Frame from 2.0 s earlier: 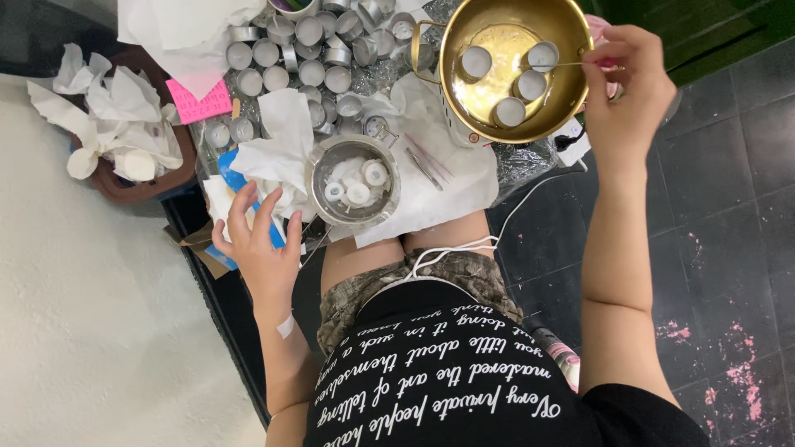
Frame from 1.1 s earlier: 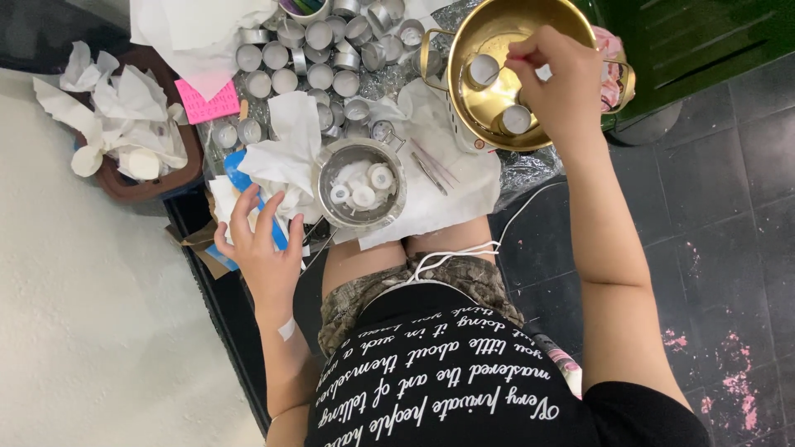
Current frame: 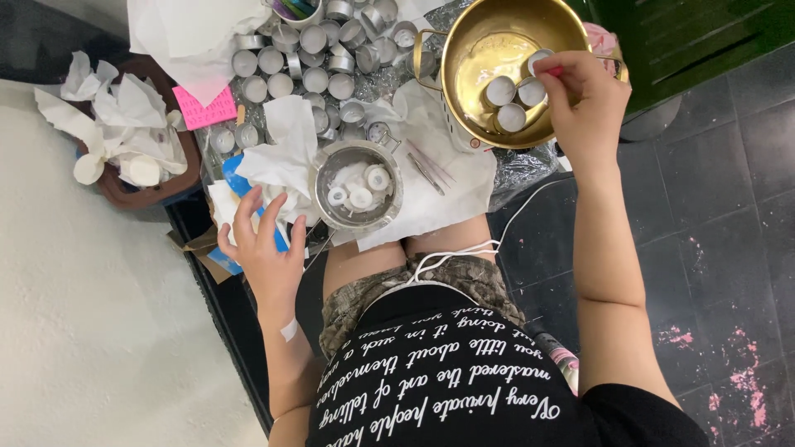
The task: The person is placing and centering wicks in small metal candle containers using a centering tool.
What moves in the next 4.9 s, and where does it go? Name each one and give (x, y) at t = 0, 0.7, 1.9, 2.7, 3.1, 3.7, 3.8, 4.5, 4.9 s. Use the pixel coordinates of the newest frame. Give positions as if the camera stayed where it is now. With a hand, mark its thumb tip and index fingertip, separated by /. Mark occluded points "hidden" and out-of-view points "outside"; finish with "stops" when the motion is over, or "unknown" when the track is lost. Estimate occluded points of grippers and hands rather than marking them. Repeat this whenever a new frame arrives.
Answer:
thin metal pick with red handle: (537, 77) (521, 83) (514, 78) (526, 85) (534, 76) (522, 67) (529, 66) (524, 74) (520, 84)
left hand: (305, 218)/(285, 198) (306, 219)/(287, 199) (306, 219)/(285, 198) (306, 219)/(285, 198) (306, 220)/(284, 200) (306, 223)/(284, 203) (310, 224)/(289, 202) (333, 235)/(316, 215) (336, 237)/(317, 214)
right hand: (544, 72)/(545, 63) (521, 76)/(538, 72) (514, 70)/(532, 69) (536, 74)/(534, 66) (538, 63)/(554, 63) (524, 62)/(527, 44) (533, 57)/(536, 36) (532, 64)/(537, 58) (525, 69)/(529, 64)

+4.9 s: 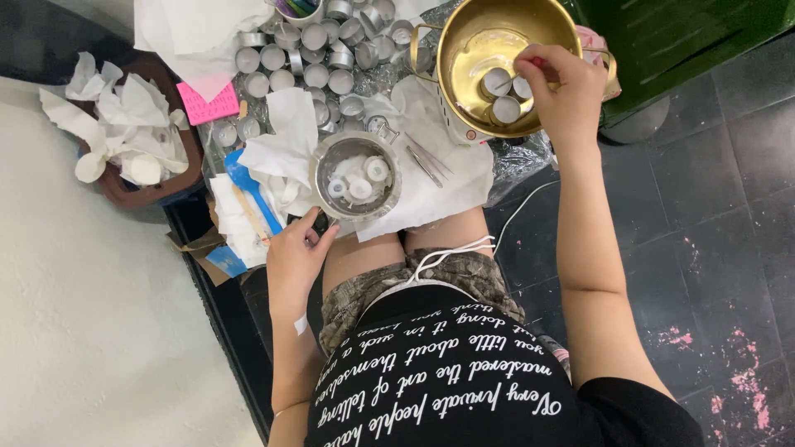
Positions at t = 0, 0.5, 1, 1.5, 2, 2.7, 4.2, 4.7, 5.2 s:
thin metal pick with red handle: (518, 75) (523, 70) (519, 66) (561, 67) (538, 104) (546, 102) (546, 83) (531, 88) (526, 97)
right hand: (523, 60)/(526, 55) (529, 51)/(533, 51) (522, 53)/(527, 49) (578, 50)/(574, 44) (543, 88)/(551, 86) (555, 86)/(558, 79) (557, 69)/(555, 63) (534, 75)/(541, 70) (530, 84)/(537, 79)

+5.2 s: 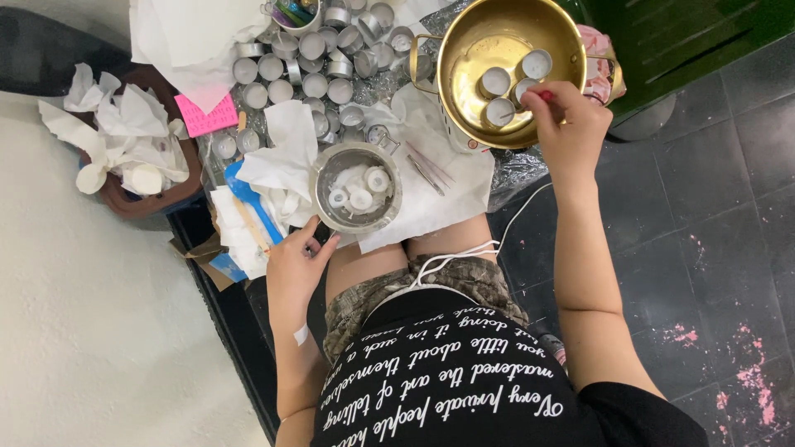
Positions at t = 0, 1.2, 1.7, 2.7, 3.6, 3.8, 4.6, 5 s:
thin metal pick with red handle: (524, 106) (528, 97) (520, 106) (529, 100) (577, 65) (561, 79) stops
right hand: (528, 93)/(535, 88) (534, 80)/(539, 76) (529, 90)/(531, 85) (541, 83)/(543, 79) (594, 44)/(591, 42) (571, 59)/(571, 56) stops

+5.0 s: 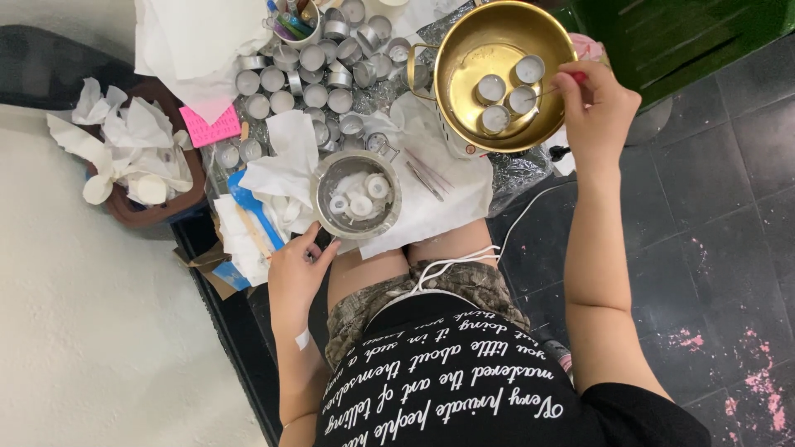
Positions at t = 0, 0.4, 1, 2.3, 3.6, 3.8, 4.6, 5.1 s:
thin metal pick with red handle: (554, 89) (565, 58) (565, 56) (555, 70) (517, 69) (511, 70) (553, 70) (565, 74)
small metal tealight cup: (529, 70) (529, 70) (533, 74) (524, 80) (522, 87) (522, 87) (531, 85) (535, 87)
right hand: (563, 70)/(566, 68) (579, 40)/(576, 32) (578, 39)/(575, 34) (563, 57)/(562, 47) (521, 50)/(519, 45) (513, 52)/(511, 47) (564, 47)/(565, 44) (579, 55)/(577, 53)

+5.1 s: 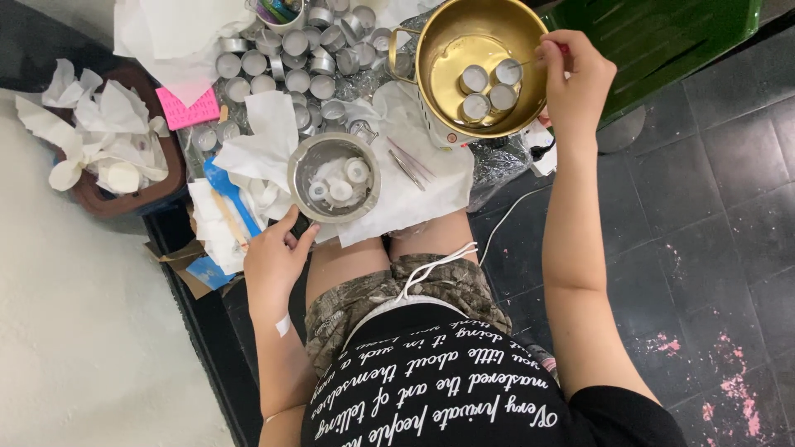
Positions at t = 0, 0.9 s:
thin metal pick with red handle: (537, 60) (492, 71)
small metal tealight cup: (473, 79) (444, 86)
small metal tealight cup: (508, 72) (468, 76)
right hand: (549, 41)/(547, 38) (500, 60)/(497, 57)

